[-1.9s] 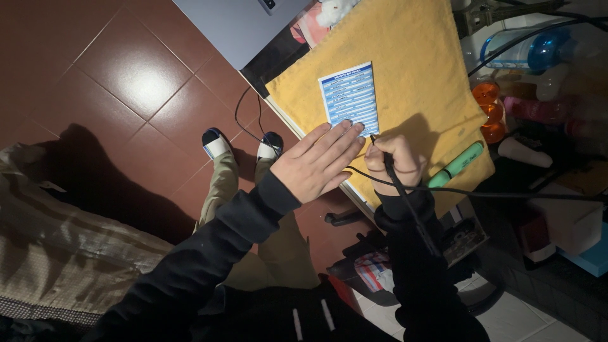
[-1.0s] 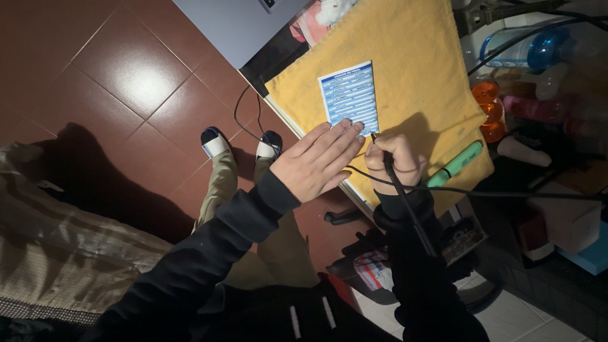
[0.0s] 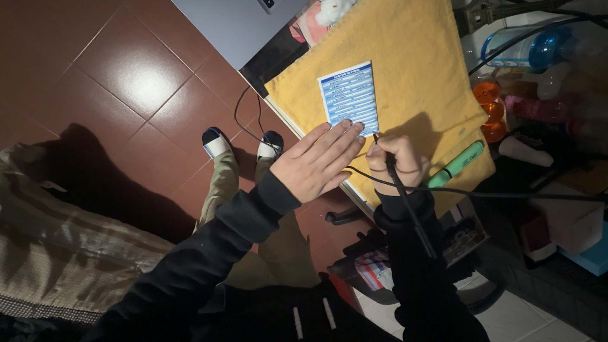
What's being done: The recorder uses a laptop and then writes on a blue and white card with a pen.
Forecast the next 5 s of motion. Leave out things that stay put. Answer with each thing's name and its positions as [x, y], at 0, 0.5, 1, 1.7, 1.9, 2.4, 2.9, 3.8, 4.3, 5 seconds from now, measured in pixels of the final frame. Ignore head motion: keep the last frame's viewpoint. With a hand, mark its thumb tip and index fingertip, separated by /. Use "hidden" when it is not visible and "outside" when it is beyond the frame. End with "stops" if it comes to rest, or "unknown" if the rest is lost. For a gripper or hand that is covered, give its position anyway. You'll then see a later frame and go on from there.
black pen: [404, 194] [402, 193] [429, 191] [416, 172] [414, 172] [412, 169] [394, 158] [418, 178] [414, 181] [412, 178]
left hand: [349, 173]/[360, 133] [347, 174]/[359, 134] [347, 172]/[360, 135] [319, 167]/[338, 136] [321, 166]/[337, 136] [317, 166]/[337, 134] [257, 104]/[276, 72] [253, 50]/outside [255, 55]/outside [248, 46]/[258, 2]
right hand: [374, 141]/[380, 145] [374, 141]/[379, 143] [402, 145]/[412, 139] [419, 124]/[397, 125] [414, 125]/[399, 133] [414, 125]/[397, 131] [398, 126]/[381, 131] [418, 134]/[396, 132] [413, 133]/[390, 132] [411, 130]/[389, 132]

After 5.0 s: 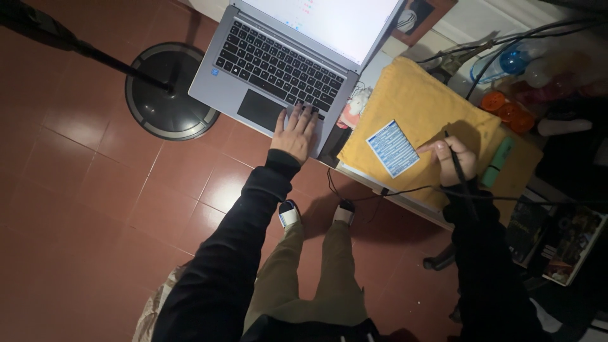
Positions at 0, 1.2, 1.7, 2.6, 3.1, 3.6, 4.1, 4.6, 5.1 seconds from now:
black pen: [461, 175] [446, 170] [433, 182] [433, 181] [432, 181] [433, 179] [434, 179] [433, 178] [435, 173]
left hand: [315, 134]/[315, 111] [371, 193]/[364, 166] [374, 195]/[372, 170] [375, 197]/[373, 169] [375, 197]/[374, 169] [374, 195]/[374, 167] [377, 197]/[377, 170] [379, 194]/[375, 169] [376, 199]/[373, 167]
right hand: [438, 141]/[425, 149] [415, 150]/[419, 149] [406, 156]/[411, 153] [407, 154]/[411, 152] [406, 153]/[410, 152] [408, 152]/[411, 151] [410, 153]/[413, 151] [410, 152]/[411, 149] [413, 141]/[417, 142]

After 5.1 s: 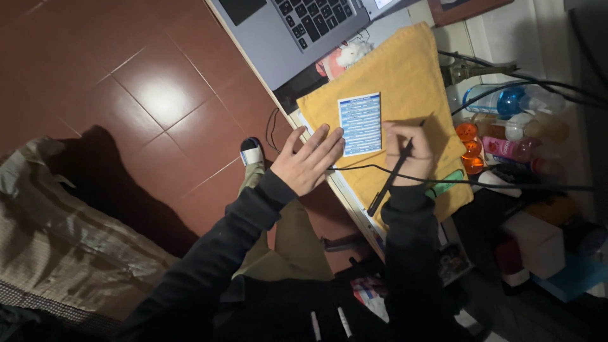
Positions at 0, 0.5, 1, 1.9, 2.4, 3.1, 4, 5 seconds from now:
black pen: [396, 168] [396, 171] [403, 170] [404, 170] [407, 171] [408, 171] [397, 171] [395, 173]

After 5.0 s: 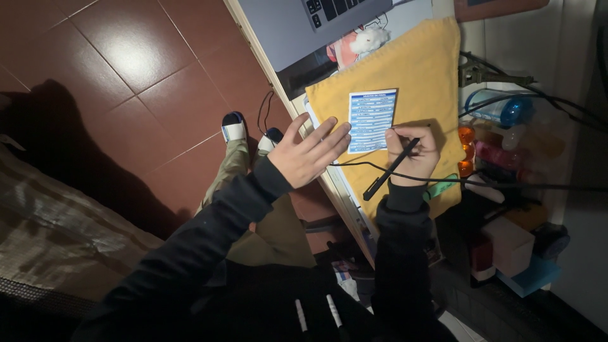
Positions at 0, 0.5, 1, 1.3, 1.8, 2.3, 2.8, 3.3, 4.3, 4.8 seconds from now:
left hand: [328, 155]/[347, 133] [337, 136]/[349, 108] [329, 148]/[344, 113] [325, 153]/[342, 118] [332, 152]/[343, 122] [333, 154]/[343, 122] [333, 155]/[343, 123] [332, 157]/[343, 123] [332, 161]/[345, 126] [332, 162]/[344, 126]

